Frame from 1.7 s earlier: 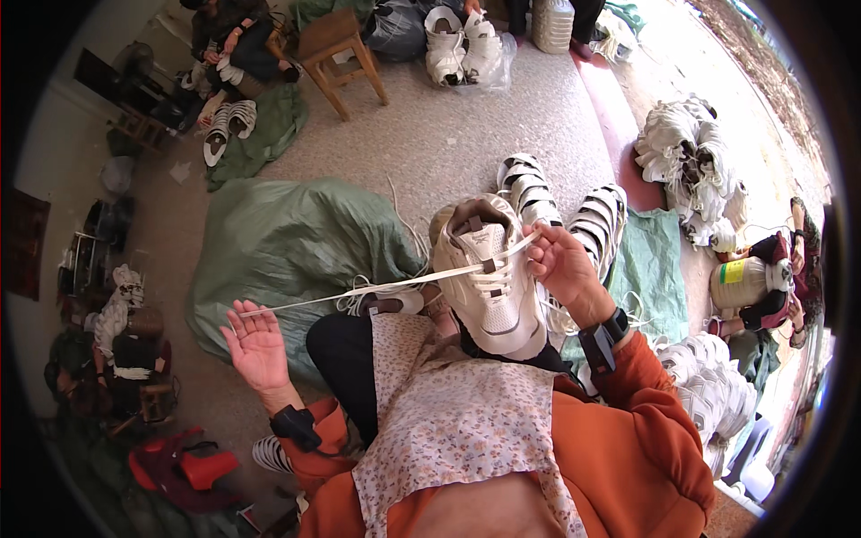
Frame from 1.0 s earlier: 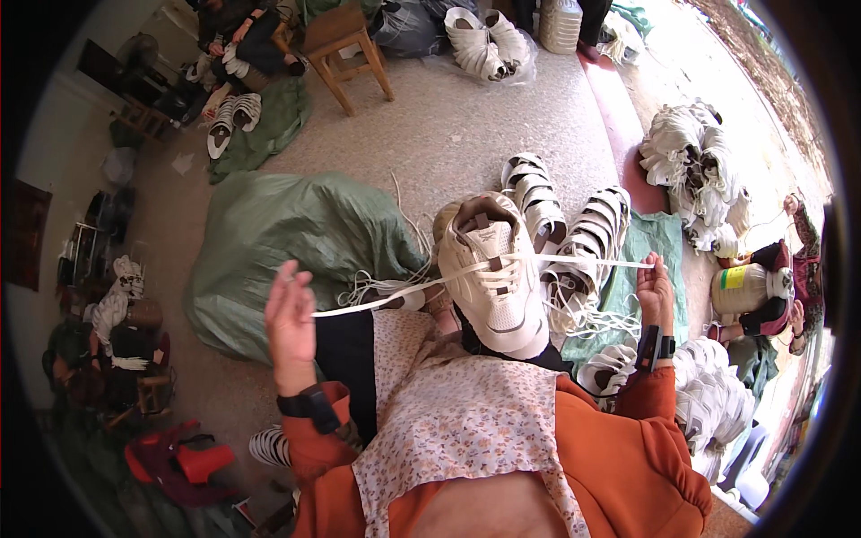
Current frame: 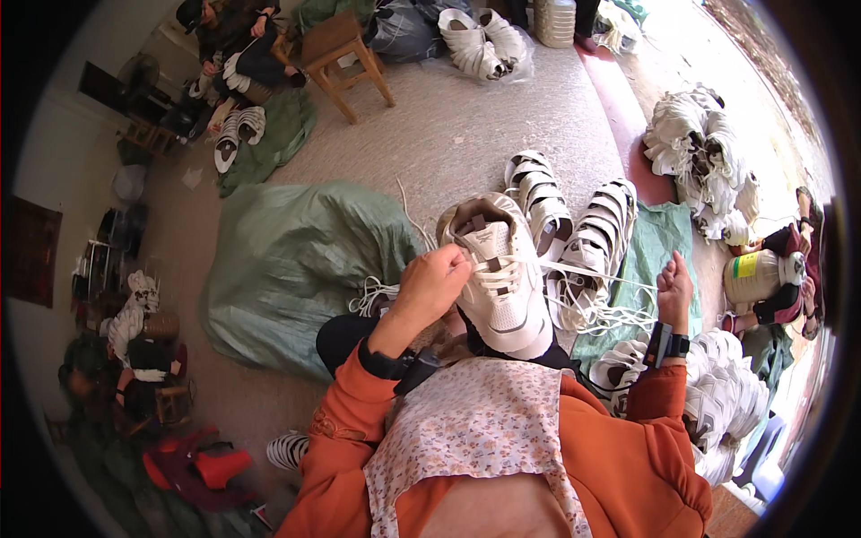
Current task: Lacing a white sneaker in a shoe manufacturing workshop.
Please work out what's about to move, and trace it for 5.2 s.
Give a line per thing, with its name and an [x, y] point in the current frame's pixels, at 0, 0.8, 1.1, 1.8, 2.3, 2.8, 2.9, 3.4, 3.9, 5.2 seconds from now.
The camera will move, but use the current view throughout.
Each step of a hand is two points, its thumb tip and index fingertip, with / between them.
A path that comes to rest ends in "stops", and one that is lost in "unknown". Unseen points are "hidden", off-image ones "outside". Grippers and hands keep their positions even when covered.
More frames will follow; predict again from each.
left hand: [464, 265]/[456, 270] [500, 248]/[498, 241] [509, 256]/[507, 248] [511, 253]/[510, 250] [310, 171]/[307, 173] [433, 245]/[437, 226] [472, 255]/[479, 238] [498, 255]/[485, 242] [489, 239]/[479, 232] [500, 252]/[505, 241]
right hand: [678, 252]/[673, 250] [535, 259]/[532, 259] [534, 260]/[533, 263] [524, 261]/[517, 230] [522, 254]/[513, 230] [531, 259]/[526, 241] [531, 261]/[526, 249] [536, 260]/[535, 271] [541, 256]/[534, 258] [541, 269]/[522, 258]

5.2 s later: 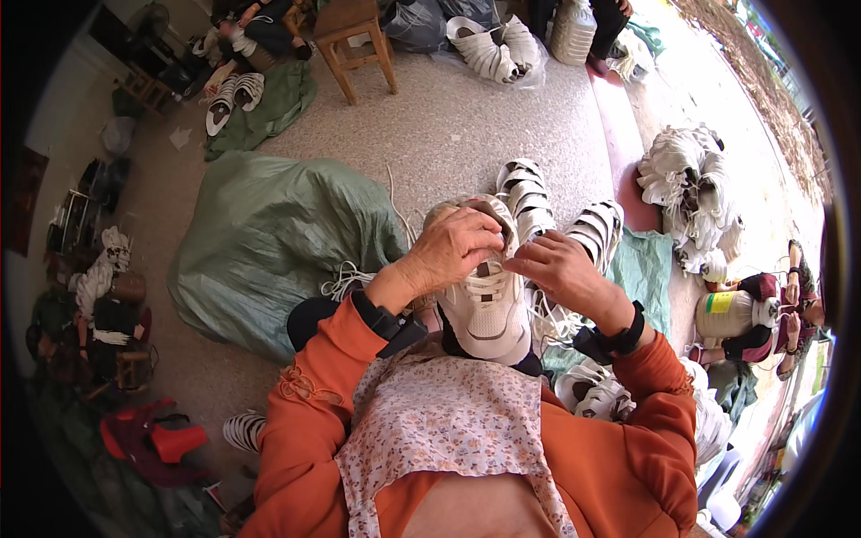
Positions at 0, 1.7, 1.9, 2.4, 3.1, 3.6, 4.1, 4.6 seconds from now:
white flat shoelace: [490, 274] [493, 273] [489, 273] [488, 273] [498, 279] [498, 273] [480, 265] [469, 264]
left hand: [492, 255]/[498, 245] [500, 231]/[495, 224] [475, 225]/[478, 208] [467, 248]/[477, 232] [504, 261]/[508, 250] [498, 257]/[499, 255] [471, 250]/[476, 228] [465, 256]/[461, 249]
right hand: [530, 278]/[514, 264] [524, 270]/[521, 247] [524, 272]/[514, 249] [523, 268]/[518, 257] [530, 271]/[539, 268] [512, 272]/[523, 265] [496, 271]/[508, 264] [487, 272]/[500, 263]

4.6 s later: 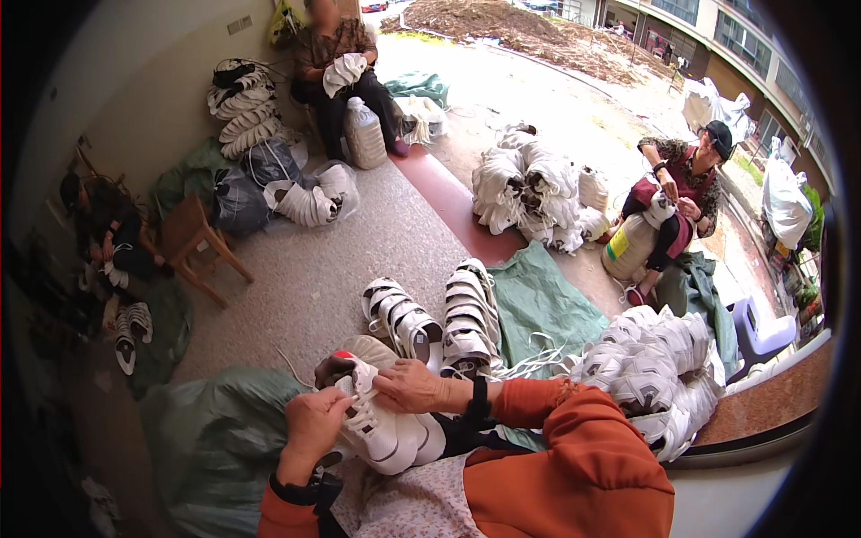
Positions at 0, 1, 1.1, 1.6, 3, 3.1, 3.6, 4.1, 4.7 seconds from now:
white sneaker with red heel tab: [370, 413] [386, 406] [380, 411] [377, 411] [389, 411] stops
white flat shoelace: [359, 403] [384, 394] [376, 400] [371, 405] [387, 400] [387, 399] [386, 402] [384, 400] [372, 402]
left hand: [350, 401]/[344, 397] [347, 387]/[350, 378] [338, 393]/[339, 389] [343, 412]/[339, 405] [381, 391]/[376, 384] [380, 390]/[375, 384] [376, 388]/[372, 384] [367, 382]/[363, 379] [370, 385]/[366, 387]
right hand: [379, 400]/[384, 387] [394, 361]/[395, 365] [389, 362]/[385, 368] [390, 387]/[382, 384] [408, 387]/[392, 378] [410, 388]/[398, 380] [407, 390]/[397, 378] [399, 392]/[385, 388] [386, 401]/[408, 369]

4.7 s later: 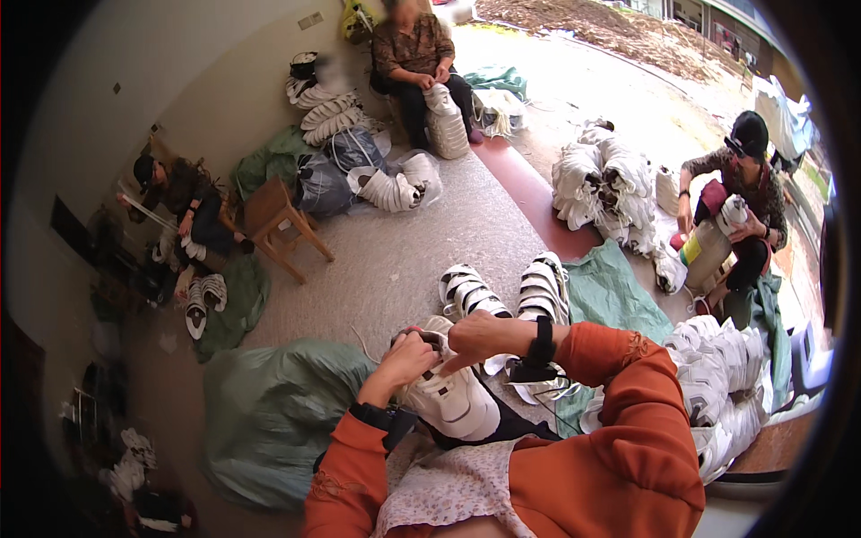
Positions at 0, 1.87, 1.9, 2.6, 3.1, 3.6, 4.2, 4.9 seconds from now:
left hand: [436, 362]/[432, 364] [411, 387]/[411, 367] [410, 386]/[411, 366] [420, 384]/[416, 370] [430, 388]/[421, 390] [421, 391]/[415, 392] [419, 405]/[417, 399] [417, 389]/[409, 383]
right hand: [449, 378]/[475, 350] [439, 363]/[435, 359] [437, 364]/[431, 359] [432, 306]/[428, 305] [441, 275]/[437, 280] [503, 223]/[495, 228] [442, 348]/[435, 343] [434, 368]/[424, 367]

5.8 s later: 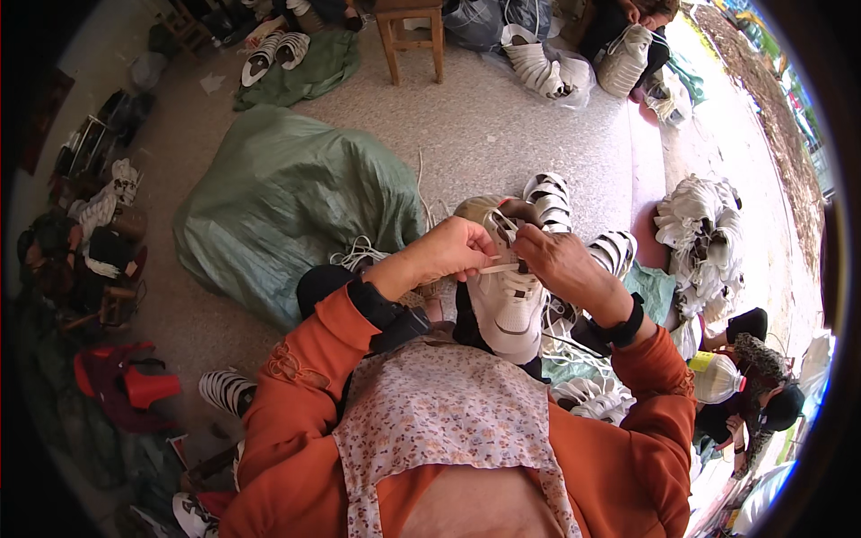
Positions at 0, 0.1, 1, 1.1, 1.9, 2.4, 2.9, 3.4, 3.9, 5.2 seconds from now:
white flat shoelace: [510, 270] [509, 270] [517, 275] [517, 276] [514, 271] [514, 267] [513, 278] [508, 266] [514, 268] [540, 262]
left hand: [492, 259]/[492, 258] [490, 265]/[491, 261] [497, 257]/[492, 253] [498, 257]/[493, 255] [504, 232]/[510, 219] [486, 280]/[494, 263] [486, 288]/[476, 277] [512, 219]/[508, 218] [522, 258]/[522, 215] [555, 282]/[564, 284]
right hand: [531, 260]/[525, 250] [533, 262]/[527, 251] [523, 257]/[519, 247] [521, 257]/[519, 249] [518, 247]/[519, 237] [562, 273]/[549, 263] [530, 295]/[553, 300] [540, 229]/[538, 236] [526, 221]/[527, 219] [502, 268]/[500, 240]

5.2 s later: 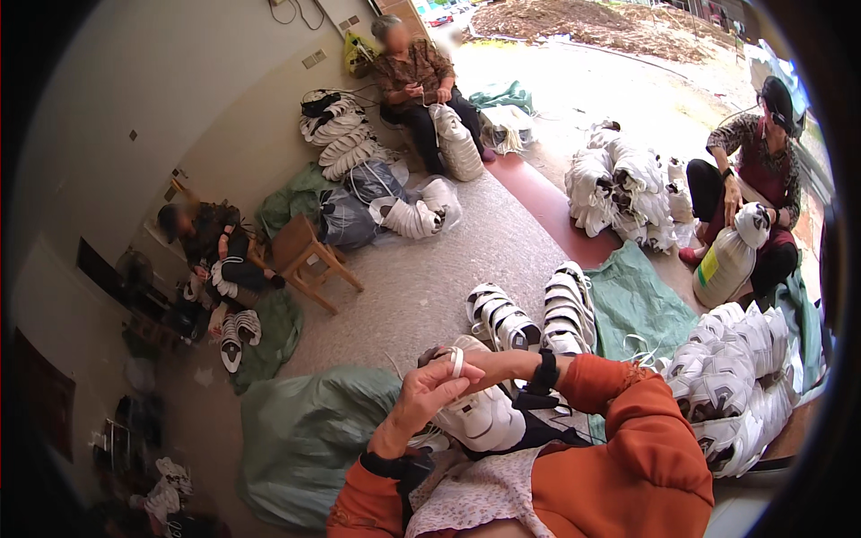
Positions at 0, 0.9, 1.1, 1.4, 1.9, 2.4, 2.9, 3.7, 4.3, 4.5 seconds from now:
white flat shoelace: [457, 378] [459, 378] [460, 378] [457, 380] [455, 382] [457, 380] [451, 387] [472, 391] [464, 389] [464, 387]
left hand: [462, 385]/[474, 379] [347, 402]/[344, 384] [342, 401]/[341, 385] [338, 396]/[336, 380] [333, 395]/[325, 378] [317, 404]/[309, 384] [306, 424]/[302, 403] [408, 395]/[402, 378] [458, 380]/[460, 372] [460, 381]/[461, 372]
right hand: [447, 398]/[432, 384] [541, 318]/[528, 327] [540, 318]/[530, 327] [541, 320]/[530, 324] [535, 317]/[525, 318] [525, 309]/[515, 310] [539, 304]/[529, 306] [531, 288]/[523, 290] [482, 372]/[485, 381] [479, 369]/[483, 378]

